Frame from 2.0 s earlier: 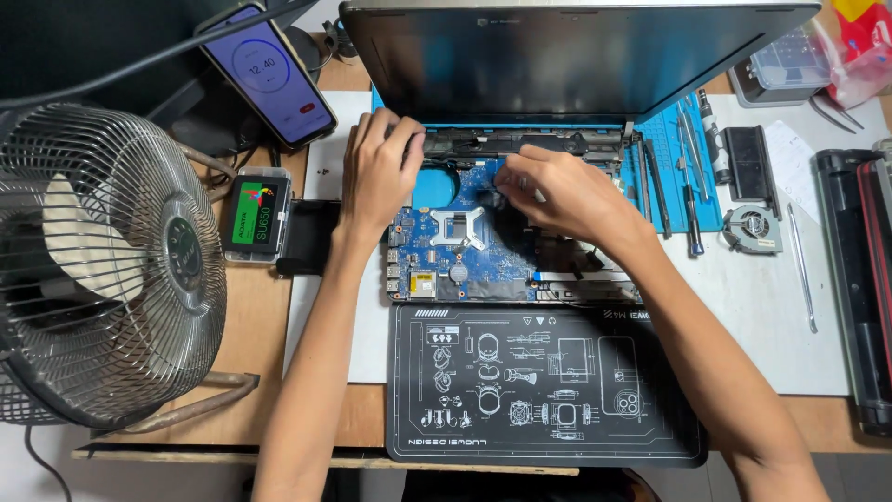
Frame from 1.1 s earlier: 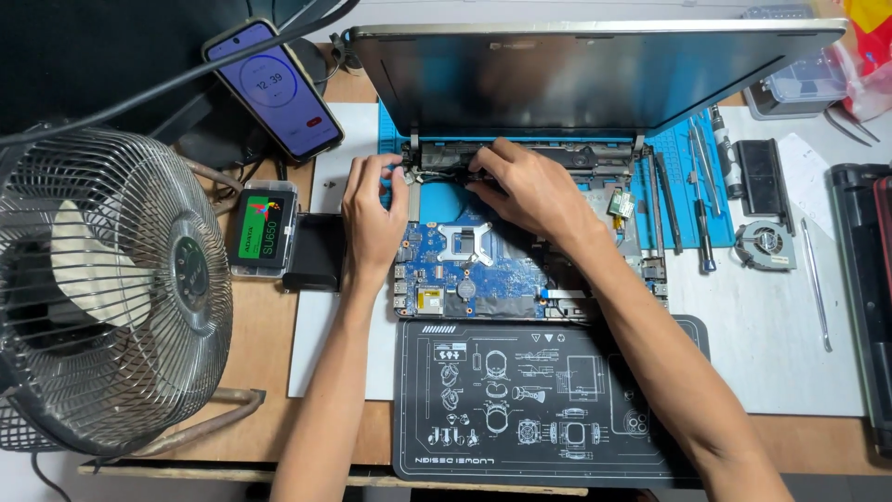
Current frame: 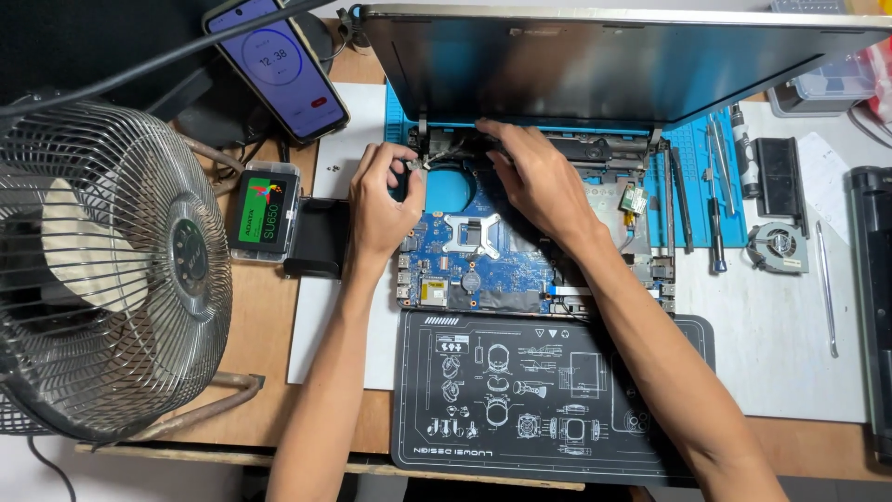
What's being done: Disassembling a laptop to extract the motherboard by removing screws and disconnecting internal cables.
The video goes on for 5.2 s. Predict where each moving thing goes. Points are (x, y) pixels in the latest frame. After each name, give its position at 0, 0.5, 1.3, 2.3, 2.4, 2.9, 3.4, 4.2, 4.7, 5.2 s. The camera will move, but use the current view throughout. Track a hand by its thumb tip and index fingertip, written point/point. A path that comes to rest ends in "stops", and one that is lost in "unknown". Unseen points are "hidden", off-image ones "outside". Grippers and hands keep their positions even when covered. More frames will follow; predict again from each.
left hand: (412, 173)/(412, 160) (418, 185)/(417, 175) (418, 183)/(436, 162) (419, 183)/(437, 169) (418, 184)/(438, 167) (422, 184)/(437, 167) (422, 186)/(445, 169) (423, 187)/(449, 171) (420, 185)/(446, 156) (421, 187)/(449, 161)
right hand: (486, 156)/(475, 127) (492, 154)/(488, 138) (486, 159)/(482, 142) (489, 156)/(484, 153) (490, 158)/(485, 155) (489, 160)/(486, 150) (481, 155)/(480, 157) (480, 170)/(482, 161) (497, 171)/(495, 155) (507, 170)/(502, 153)

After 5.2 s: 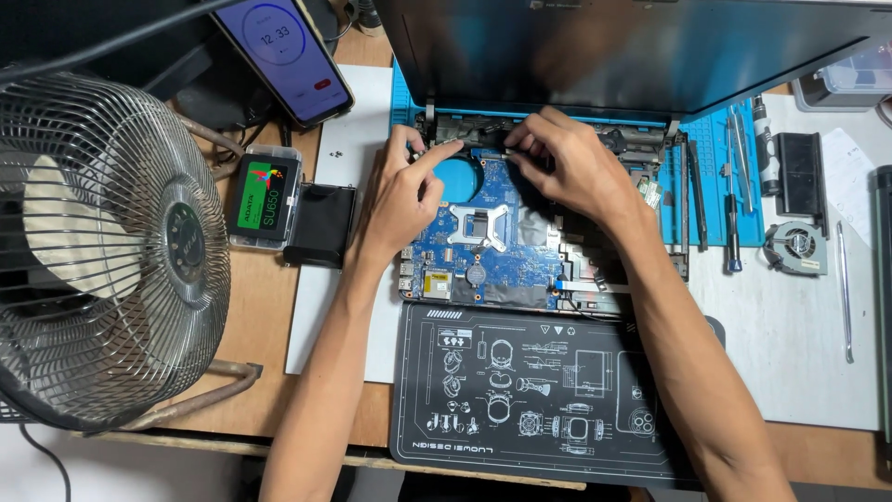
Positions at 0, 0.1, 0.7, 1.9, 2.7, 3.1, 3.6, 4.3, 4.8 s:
black cable with connector: (466, 144) (468, 143) (469, 146) (506, 149) stops
left hand: (428, 176)/(457, 150) (427, 176)/(457, 151) (427, 173)/(457, 152) (491, 169)/(503, 156) (491, 161)/(498, 156) (492, 161)/(497, 155) (494, 162)/(500, 158) (494, 161)/(500, 158) (502, 155)/(498, 155)
right hand: (517, 161)/(513, 143) (518, 159)/(513, 147) (527, 160)/(524, 157) stops

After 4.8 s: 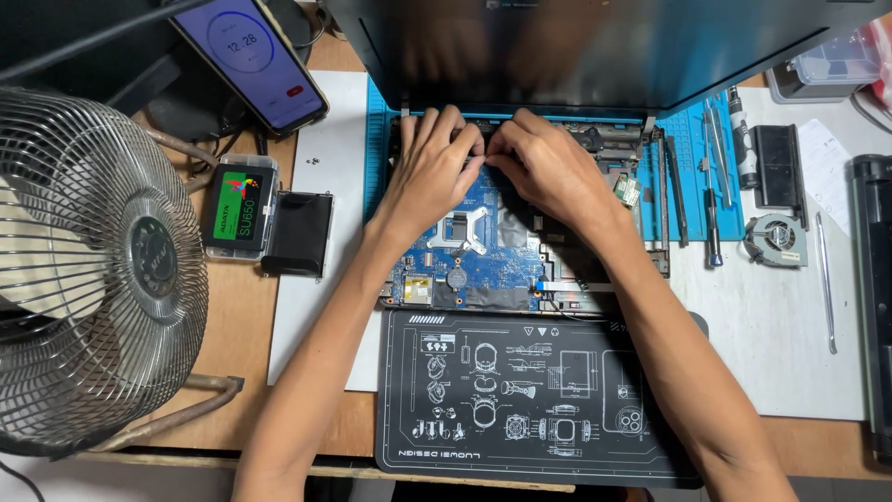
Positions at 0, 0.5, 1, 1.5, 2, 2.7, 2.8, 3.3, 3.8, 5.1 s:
black cable with connector: (484, 156) (470, 155) (455, 153) (440, 152) (435, 151) (429, 153) (428, 153) (427, 153) (427, 151) (428, 141)
left hand: (478, 156)/(473, 156) (478, 154)/(472, 159) (477, 155)/(474, 156) (398, 161)/(409, 154) (398, 169)/(396, 149) (395, 157)/(401, 147) (397, 156)/(401, 146) (401, 159)/(402, 151) (399, 160)/(403, 151) (399, 152)/(401, 139)
right hand: (497, 165)/(501, 154) (497, 162)/(501, 153) (494, 160)/(500, 154) (500, 156)/(501, 146) (490, 170)/(486, 154) (479, 164)/(481, 145) (474, 169)/(471, 142) (463, 157)/(461, 145) (463, 164)/(462, 151) (480, 141)/(461, 135)

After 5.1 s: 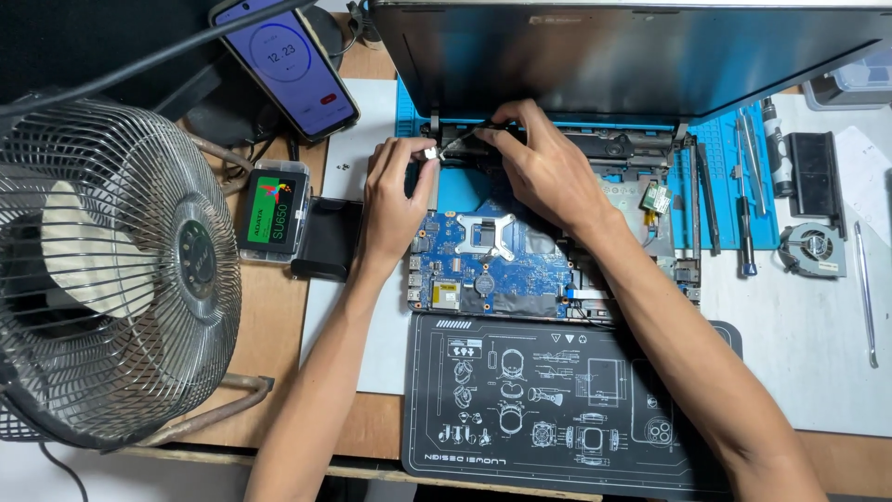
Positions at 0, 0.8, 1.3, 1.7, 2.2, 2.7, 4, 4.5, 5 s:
right hand: (512, 147)/(492, 141) (498, 148)/(484, 117) (483, 182)/(477, 177) (480, 179)/(467, 174) (482, 178)/(473, 167) (475, 176)/(459, 157) (486, 171)/(469, 160) outside unknown

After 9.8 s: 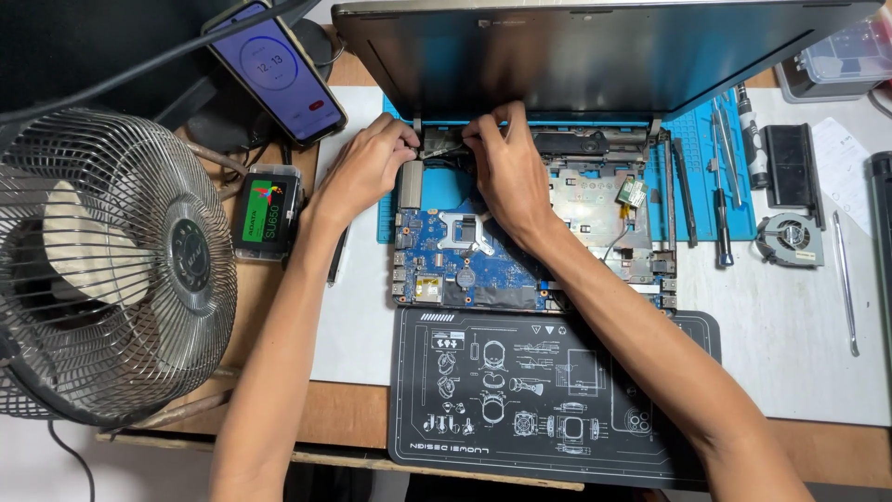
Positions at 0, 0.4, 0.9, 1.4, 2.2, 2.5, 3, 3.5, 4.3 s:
left hand: (412, 151)/(413, 147) (408, 154)/(409, 151) (407, 153)/(409, 148) (412, 150)/(416, 146) (406, 173)/(417, 162) stops
right hand: (473, 137)/(472, 136) (474, 140)/(473, 140) (474, 141)/(472, 142) (475, 143)/(472, 141) (474, 143)/(472, 141) (472, 144)/(469, 141) (473, 143)/(471, 141) (468, 147)/(466, 144) (462, 154)/(455, 152)

